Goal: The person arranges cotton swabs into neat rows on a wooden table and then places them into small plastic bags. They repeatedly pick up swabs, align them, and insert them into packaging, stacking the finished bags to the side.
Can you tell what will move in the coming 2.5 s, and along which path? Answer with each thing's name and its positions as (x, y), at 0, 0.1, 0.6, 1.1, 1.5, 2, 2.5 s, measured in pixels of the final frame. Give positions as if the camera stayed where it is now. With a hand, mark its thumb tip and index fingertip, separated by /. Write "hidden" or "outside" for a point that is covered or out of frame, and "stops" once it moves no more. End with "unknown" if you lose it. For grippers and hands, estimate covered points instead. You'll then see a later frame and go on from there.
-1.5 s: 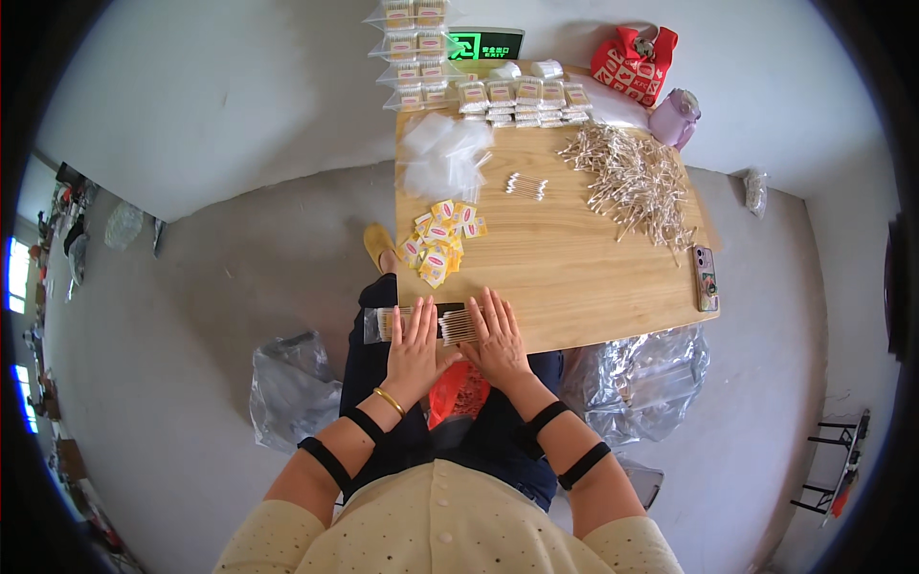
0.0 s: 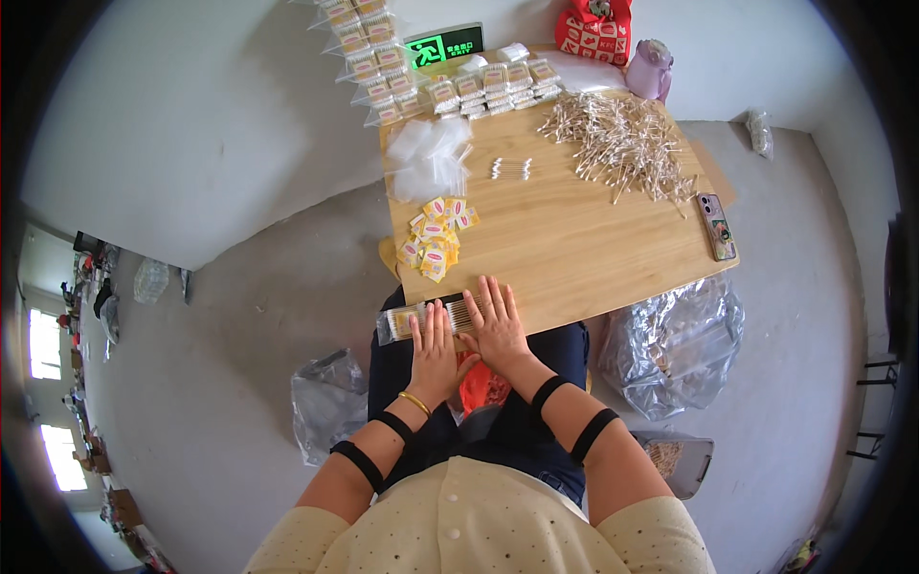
small labeled clear plastic swab bag: (401, 324) (399, 325) (407, 324) (411, 328) (407, 326) (414, 327) (421, 323)
aligned bunch of cotton swabs: (465, 313) (463, 314) (459, 316) (446, 315) (434, 318) (420, 325) (427, 321)
left hand: (481, 356)/(443, 311) (479, 356)/(443, 311) (388, 303)/(395, 323) (384, 303)/(405, 319) (378, 304)/(392, 328) (388, 304)/(394, 319) (407, 316)/(406, 315)
right hand: (459, 335)/(467, 291) (459, 335)/(466, 291) (458, 332)/(464, 291) (441, 335)/(444, 292) (425, 340)/(442, 289) (420, 348)/(432, 297) (446, 332)/(442, 302)

